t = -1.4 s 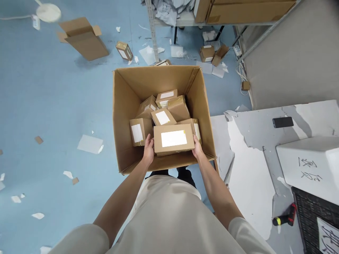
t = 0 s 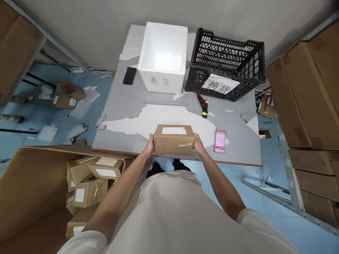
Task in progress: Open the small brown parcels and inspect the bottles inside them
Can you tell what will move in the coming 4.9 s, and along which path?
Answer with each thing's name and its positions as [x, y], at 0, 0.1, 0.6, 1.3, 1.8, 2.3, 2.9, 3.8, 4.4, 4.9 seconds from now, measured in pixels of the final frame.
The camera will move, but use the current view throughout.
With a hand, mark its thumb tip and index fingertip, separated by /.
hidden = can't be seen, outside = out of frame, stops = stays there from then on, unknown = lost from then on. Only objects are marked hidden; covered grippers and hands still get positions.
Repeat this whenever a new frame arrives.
small brown cardboard parcel: [174, 139] [178, 137] [179, 130] [179, 131] [180, 130] [177, 130] [177, 129] [178, 126] [178, 125] [175, 128]
left hand: [151, 134]/[161, 134] [156, 130]/[166, 133] [163, 123]/[168, 128] [164, 140]/[164, 132] [164, 128]/[164, 127] [160, 132]/[162, 128] [162, 136]/[162, 131] [163, 135]/[161, 124] [164, 135]/[164, 126] [161, 122]/[160, 118]
right hand: [196, 135]/[190, 134] [199, 132]/[192, 134] [196, 126]/[192, 130] [191, 145]/[196, 134] [194, 133]/[193, 132] [196, 135]/[193, 132] [192, 139]/[192, 133] [191, 140]/[194, 130] [191, 139]/[192, 131] [196, 137]/[195, 133]

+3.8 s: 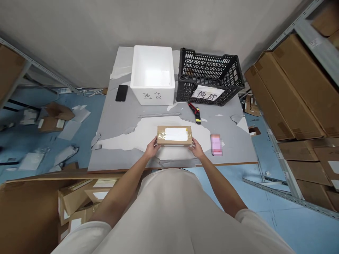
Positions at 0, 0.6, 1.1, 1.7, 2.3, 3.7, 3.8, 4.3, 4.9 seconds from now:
red and black utility knife: [193, 109] [193, 109] [193, 109] [196, 116] [201, 126] [190, 135] [191, 135] [192, 138] [193, 130]
left hand: [161, 146]/[158, 135] [163, 146]/[160, 137] [158, 134]/[156, 130] [157, 135]/[155, 132] [157, 134]/[155, 131] [156, 137]/[155, 134] [156, 137]/[155, 134] [156, 138]/[155, 134] [159, 142]/[155, 139]

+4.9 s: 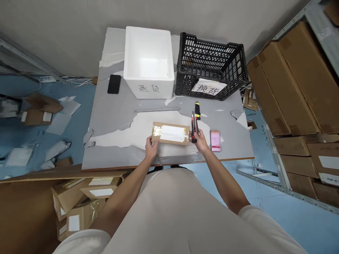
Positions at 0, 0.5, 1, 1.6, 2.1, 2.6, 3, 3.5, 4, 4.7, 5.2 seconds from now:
red and black utility knife: [194, 128] [177, 124] [164, 130] [166, 131] [178, 132] [201, 136] [211, 130] [202, 136] [203, 140] [205, 144] [204, 151]
right hand: [194, 132]/[195, 131] [183, 131]/[181, 124] [175, 133]/[162, 129] [177, 132]/[163, 130] [189, 135]/[177, 131] [215, 140]/[199, 136] [209, 136]/[208, 129] [201, 139]/[201, 135] [201, 146]/[201, 138] [204, 149]/[201, 140] [204, 156]/[202, 148]

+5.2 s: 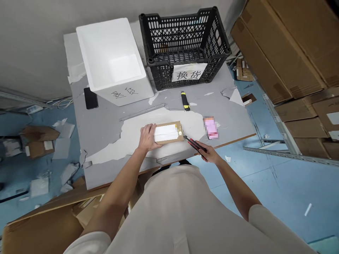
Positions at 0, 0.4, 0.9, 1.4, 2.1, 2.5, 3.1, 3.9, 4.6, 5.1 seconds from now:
small brown cardboard parcel: [166, 133] [164, 132] [160, 132] [157, 134] [156, 132] [154, 133] [160, 131] stops
red and black utility knife: [195, 145] [193, 143] [162, 122] [161, 132] [161, 143] [151, 119] [179, 126] [177, 126] [179, 132] [188, 129]
left hand: [162, 145]/[156, 124] [156, 133]/[150, 122] [146, 143]/[147, 141] [144, 137]/[143, 133] [142, 123]/[140, 121] [141, 143]/[136, 141] [159, 143]/[149, 121] stops
right hand: [198, 149]/[195, 140] [195, 142]/[194, 139] [177, 118]/[177, 118] [176, 129]/[177, 129] [178, 137]/[178, 137] [173, 115]/[174, 115] [184, 135]/[184, 127] [184, 135]/[183, 126] [190, 141]/[185, 132] [197, 136]/[197, 128]

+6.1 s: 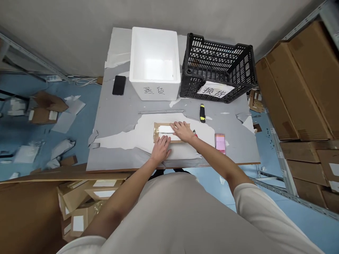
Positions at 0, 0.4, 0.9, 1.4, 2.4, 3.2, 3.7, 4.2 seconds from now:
left hand: [171, 150]/[171, 138] [169, 151]/[171, 139] [161, 148]/[162, 130] [159, 145]/[160, 130] [168, 141]/[165, 140] [165, 136]/[169, 130] [168, 134]/[169, 131] [163, 132]/[167, 129]
right hand: [174, 133]/[171, 124] [175, 124]/[174, 123] [173, 133]/[167, 127] [174, 144]/[173, 142] [180, 137]/[179, 140] [176, 131]/[173, 129] [177, 132]/[174, 131] [180, 130]/[178, 131]

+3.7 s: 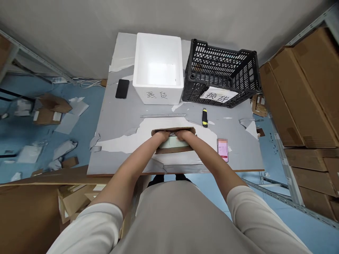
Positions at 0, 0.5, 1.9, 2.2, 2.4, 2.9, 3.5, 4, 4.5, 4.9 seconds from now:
small brown cardboard parcel: [174, 140] [174, 140] [174, 140] [174, 140] [174, 140] [174, 140] [173, 141] [164, 143] stops
green and white product box: [174, 143] [174, 143] [174, 143] [174, 143] [174, 143] [165, 143] [170, 139] [183, 144] [187, 144] [184, 145]
crumpled white packing paper: [172, 134] [173, 134] [124, 150] stops
crumpled white packing paper: hidden hidden [173, 138] [174, 137] [167, 139] [138, 152] [136, 150] stops
left hand: [170, 138]/[171, 135] [165, 137]/[169, 134] [151, 145]/[151, 141] [176, 141]/[175, 137] [167, 142]/[170, 137] [132, 153]/[126, 144] [163, 155]/[162, 154] [183, 155]/[181, 138] [182, 153]/[179, 136] [181, 159]/[178, 141]
right hand: [179, 137]/[176, 136] [182, 135]/[180, 136] [182, 142]/[178, 139] [177, 139]/[176, 139] [170, 139]/[168, 135] [170, 147]/[163, 142] [178, 147]/[172, 131] [195, 164]/[202, 133] [203, 167]/[197, 164] [215, 163]/[188, 153]

